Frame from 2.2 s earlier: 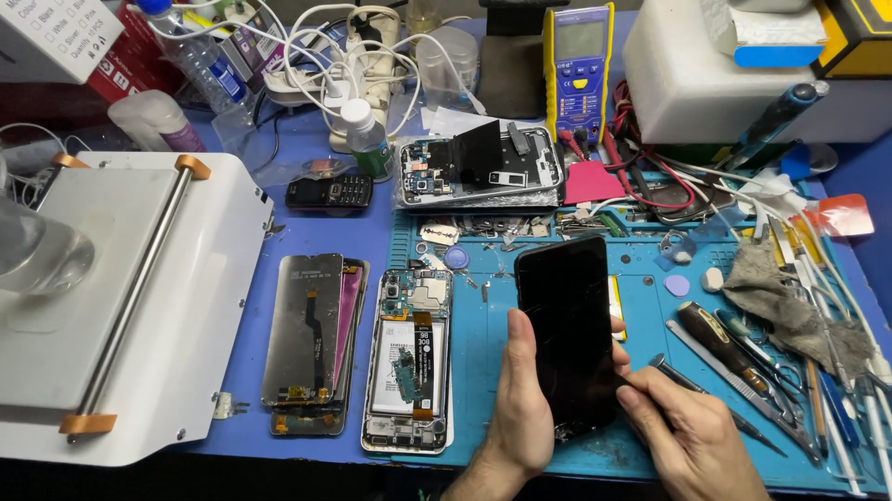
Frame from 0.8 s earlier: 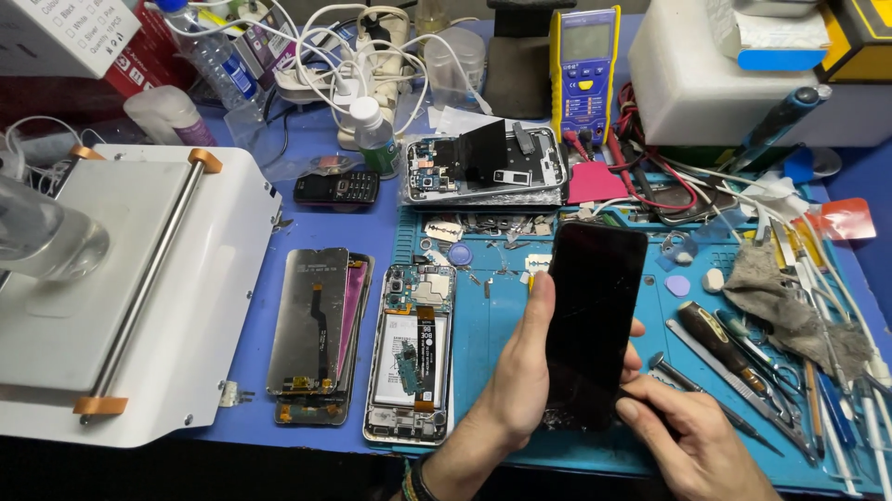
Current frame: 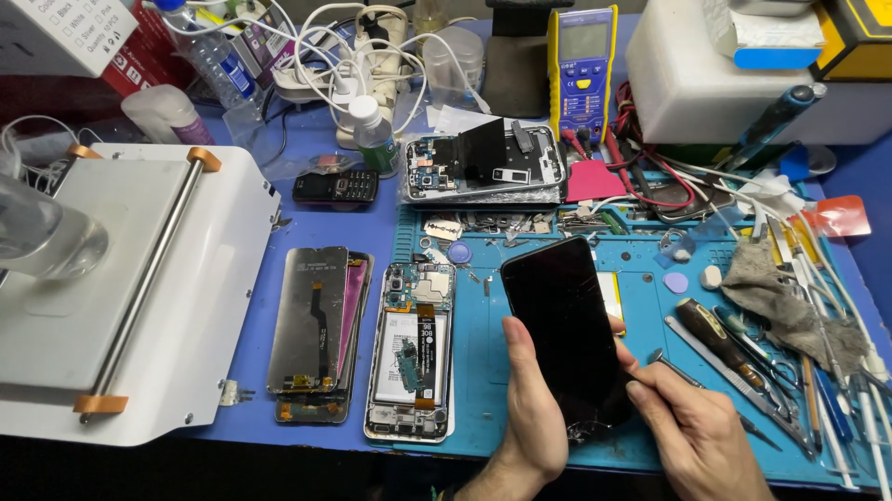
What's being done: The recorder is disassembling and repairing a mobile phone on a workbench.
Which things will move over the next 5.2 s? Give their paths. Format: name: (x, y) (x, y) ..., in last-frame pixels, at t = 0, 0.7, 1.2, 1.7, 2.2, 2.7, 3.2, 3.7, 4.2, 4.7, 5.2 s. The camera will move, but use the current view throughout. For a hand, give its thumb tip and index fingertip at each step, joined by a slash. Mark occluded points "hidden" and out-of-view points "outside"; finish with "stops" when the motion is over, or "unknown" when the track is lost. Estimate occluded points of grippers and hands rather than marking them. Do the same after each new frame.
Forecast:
black smartphone with cracked screen: (566, 337) (579, 330) (569, 329) (580, 323) (562, 326) (577, 319) (548, 334) (571, 323) (570, 315) (574, 317) (577, 322)
thin black pry tool: (631, 379) (622, 398) (629, 387) (630, 385) (627, 379) (627, 385) (629, 374) (626, 385) stops
left hand: (505, 322)/(619, 323) (518, 285)/(616, 320) (502, 295)/(613, 315) (516, 286)/(625, 314) (495, 308)/(608, 311) (515, 277)/(621, 311) (476, 328)/(587, 306) (508, 279)/(619, 312) (509, 271)/(622, 306) (510, 280)/(620, 308) (515, 284)/(626, 320)
right hand: (635, 397)/(625, 397) (624, 419)/(607, 402) (629, 406)/(617, 400) (629, 408)/(615, 395) (631, 401)/(615, 391) (628, 406)/(613, 402) (634, 397)/(622, 399) (626, 406)/(611, 394) (633, 398)/(612, 394) (626, 405)/(615, 410) (626, 406)/(614, 411)

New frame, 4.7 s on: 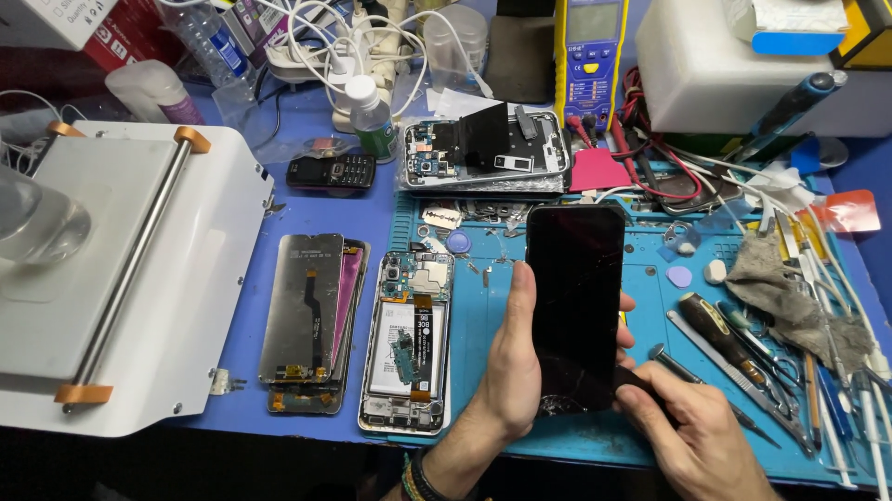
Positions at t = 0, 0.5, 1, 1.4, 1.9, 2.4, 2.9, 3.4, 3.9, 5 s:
black smartphone with cracked screen: (576, 308) (579, 313) (585, 315) (559, 305) (580, 311) (579, 312) (590, 311) (608, 313) (608, 313) (612, 304)
thin black pry tool: (627, 379) (627, 380) (625, 377) (616, 371) (617, 379) (618, 374) (615, 387) (616, 393) (613, 391) (620, 385)
left hand: (511, 269)/(622, 299) (517, 273)/(628, 312) (523, 283)/(628, 318) (501, 269)/(609, 302) (524, 276)/(620, 314) (519, 278)/(620, 312) (534, 268)/(626, 320) (555, 262)/(636, 318) (562, 264)/(637, 327) (561, 252)/(642, 311)
right hand: (624, 397)/(614, 402) (625, 398)/(613, 403) (623, 397)/(611, 395) (622, 391)/(608, 393) (612, 398)/(597, 385) (616, 397)/(601, 387) (616, 414)/(600, 391) (614, 416)/(602, 411) (606, 416)/(603, 421) (611, 408)/(606, 415)

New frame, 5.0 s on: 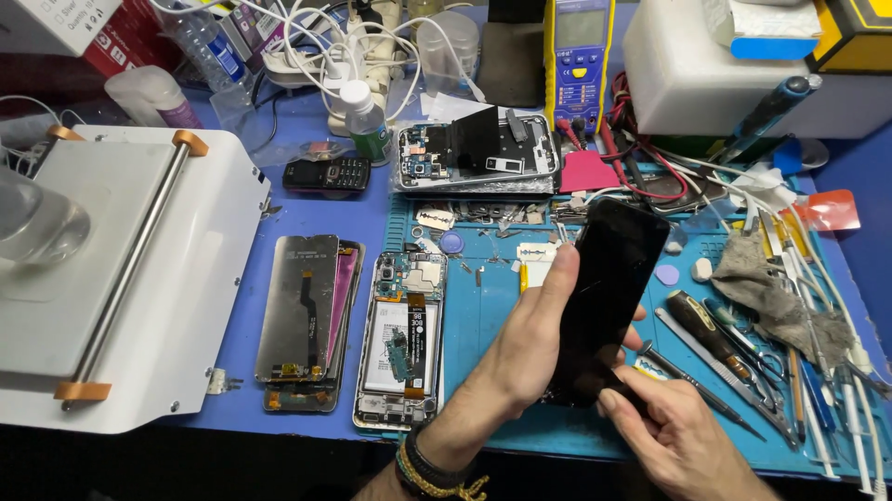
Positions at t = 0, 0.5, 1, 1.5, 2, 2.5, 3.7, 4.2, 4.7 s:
black smartphone with cracked screen: (605, 303) (611, 300) (611, 304) (606, 307) (592, 306) (577, 304) (571, 305) (580, 308) (592, 314)
left hand: (554, 252)/(635, 310) (563, 249)/(639, 313) (571, 250)/(641, 320) (564, 260)/(636, 322) (538, 259)/(624, 307) (530, 267)/(623, 303) (513, 269)/(612, 301) (517, 275)/(620, 310) (538, 283)/(626, 320)
right hand: (605, 407)/(601, 414) (607, 408)/(606, 419) (604, 411)/(606, 424) (605, 413)/(604, 421) (603, 407)/(603, 419) (606, 409)/(610, 420) (610, 392)/(602, 411) (617, 394)/(606, 384) (616, 386)/(601, 388)

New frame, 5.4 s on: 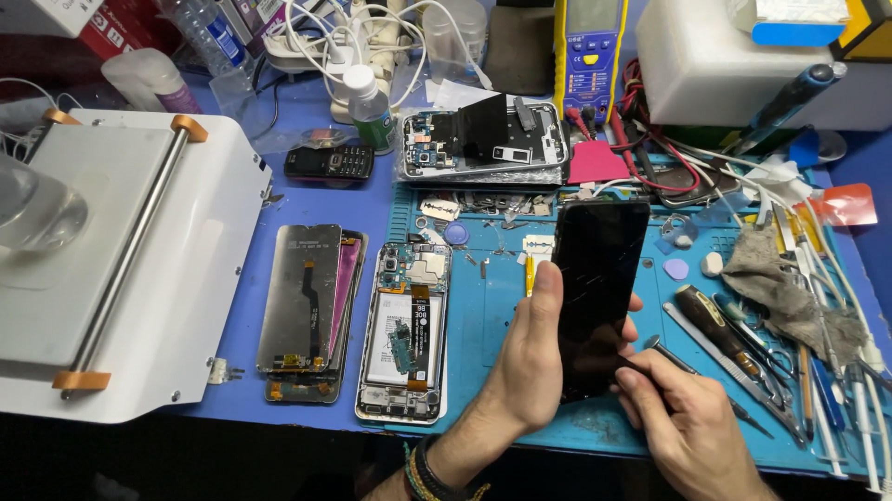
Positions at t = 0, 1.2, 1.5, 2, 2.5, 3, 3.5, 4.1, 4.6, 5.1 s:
black smartphone with cracked screen: (594, 301) (590, 329) (568, 308) (568, 302) (563, 300) (585, 305) (573, 304) (577, 292) (585, 279) (586, 282)
thin black pry tool: (627, 363) (644, 348) (625, 349) (625, 364) (624, 361) (620, 362) (620, 360) (631, 369) (628, 354) (626, 362)
left hand: (539, 268)/(635, 309) (533, 301)/(636, 322) (509, 280)/(615, 298) (503, 269)/(607, 286) (501, 266)/(616, 292) (533, 261)/(628, 281) (523, 282)/(613, 299) (525, 257)/(614, 271) (532, 260)/(626, 284) (532, 265)/(625, 293)
right hand: (624, 384)/(609, 378) (646, 363)/(628, 357) (627, 364)/(617, 377) (621, 386)/(605, 387) (623, 380)/(611, 393) (620, 378)/(607, 386) (621, 376)/(607, 382) (638, 363)/(629, 381) (628, 369)/(621, 359) (621, 379)/(620, 368)

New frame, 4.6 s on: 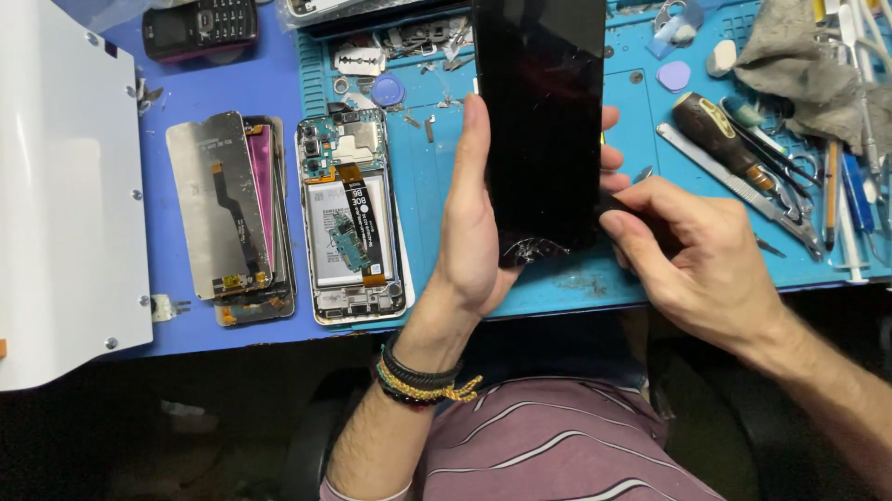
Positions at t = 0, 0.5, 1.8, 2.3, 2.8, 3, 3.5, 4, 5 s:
black smartphone with cracked screen: (544, 118) (545, 122) (571, 172) (571, 164) (549, 159) (529, 167) (513, 167) (510, 176) (531, 189)
thin black pry tool: (613, 209) (611, 219) (606, 263) (602, 249) (605, 233) (594, 246) (590, 236) (595, 231) (611, 214)
left hand: (465, 105)/(601, 114) (467, 112)/(601, 128) (496, 107)/(617, 164) (490, 116)/(618, 165) (458, 126)/(607, 155) (439, 131)/(589, 158) (428, 152)/(569, 155) (427, 168)/(576, 163) (451, 179)/(593, 169)
right hand: (614, 227)/(604, 216) (606, 240)/(605, 228) (602, 285)/(612, 304) (598, 265)/(598, 294) (602, 254)/(582, 251) (598, 271)/(580, 253) (591, 265)/(580, 251) (600, 256)/(587, 247) (613, 234)/(588, 238)

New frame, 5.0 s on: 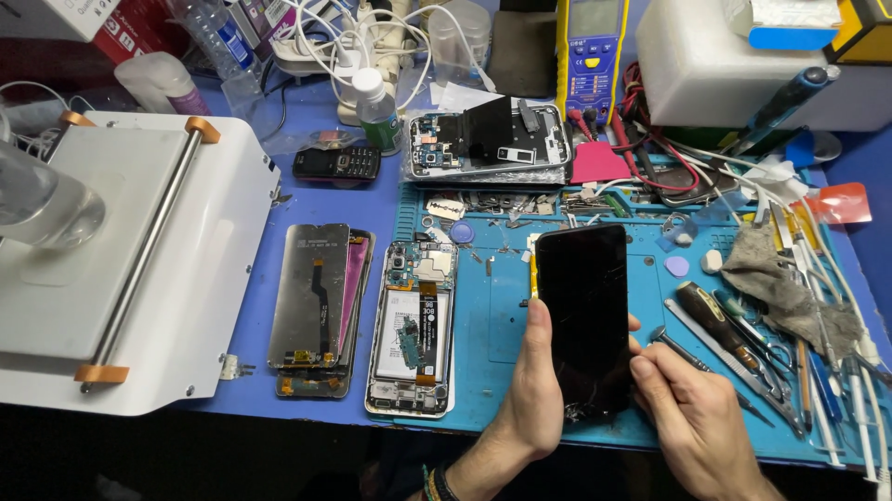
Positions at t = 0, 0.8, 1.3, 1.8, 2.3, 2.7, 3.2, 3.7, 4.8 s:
black smartphone with cracked screen: (585, 323) (587, 324) (582, 328) (568, 337) (573, 351) (576, 356) (586, 351) (591, 355) (600, 365)
thin black pry tool: (636, 355) (637, 357) (636, 364) (620, 372) (620, 372) (622, 368) (638, 353) (641, 349) hidden
left hand: (531, 304)/(630, 317) (533, 305)/(629, 319) (521, 290)/(627, 303) (513, 273)/(564, 227) (526, 279)/(586, 253) (521, 290)/(585, 255) (515, 294)/(602, 283) (531, 295)/(589, 256) (553, 288)/(620, 263)
right hand: (637, 371)/(616, 372) (638, 373)/(621, 382) (638, 376)/(629, 401) (625, 383)/(609, 397) (626, 385)/(612, 404) (627, 375)/(616, 393) (645, 362)/(627, 376) (646, 361)/(624, 369) (652, 368)/(635, 384)

